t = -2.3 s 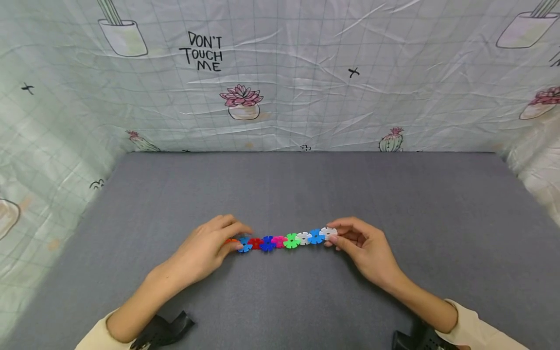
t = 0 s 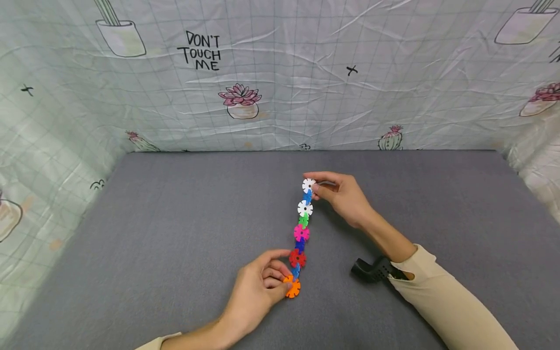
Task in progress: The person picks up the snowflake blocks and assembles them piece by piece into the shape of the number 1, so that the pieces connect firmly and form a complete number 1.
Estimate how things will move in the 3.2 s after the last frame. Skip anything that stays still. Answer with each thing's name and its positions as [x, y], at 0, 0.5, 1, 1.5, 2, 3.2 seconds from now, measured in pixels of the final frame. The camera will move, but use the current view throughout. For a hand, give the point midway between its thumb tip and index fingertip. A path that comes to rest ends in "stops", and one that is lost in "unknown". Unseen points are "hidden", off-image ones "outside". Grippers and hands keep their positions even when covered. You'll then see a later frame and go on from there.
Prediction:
left hand: [290, 272] [296, 270] [300, 270] [302, 269] [311, 268] [315, 269]
right hand: [307, 182] [296, 186] [294, 191] stops

